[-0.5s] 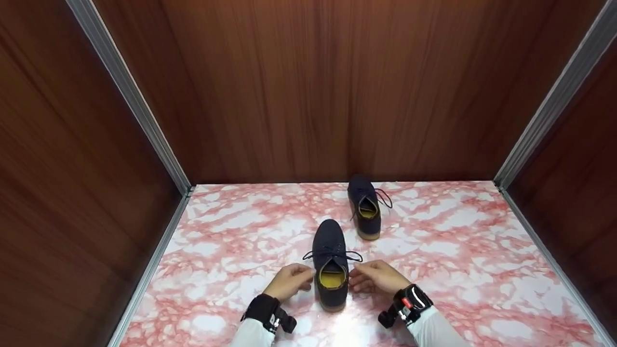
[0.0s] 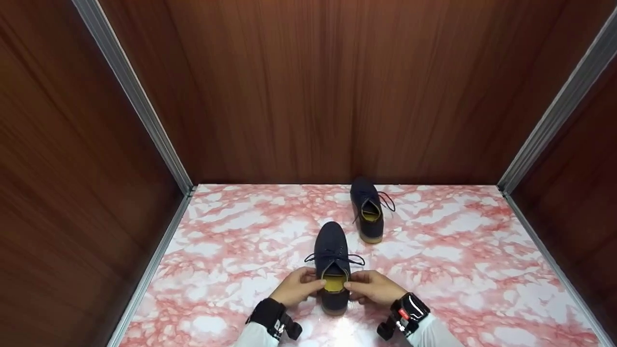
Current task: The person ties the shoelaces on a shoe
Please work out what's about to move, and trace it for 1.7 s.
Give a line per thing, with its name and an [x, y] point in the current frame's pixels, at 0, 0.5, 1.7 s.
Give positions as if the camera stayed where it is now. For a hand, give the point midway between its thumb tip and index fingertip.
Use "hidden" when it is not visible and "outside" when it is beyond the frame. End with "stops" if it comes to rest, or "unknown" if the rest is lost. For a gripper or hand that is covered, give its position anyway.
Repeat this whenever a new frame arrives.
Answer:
navy lace-up shoe with yellow insole: [333, 267] [330, 251] [326, 213]
left hand: [328, 274] [326, 259] [326, 220]
right hand: [349, 278] [344, 263] [340, 225]

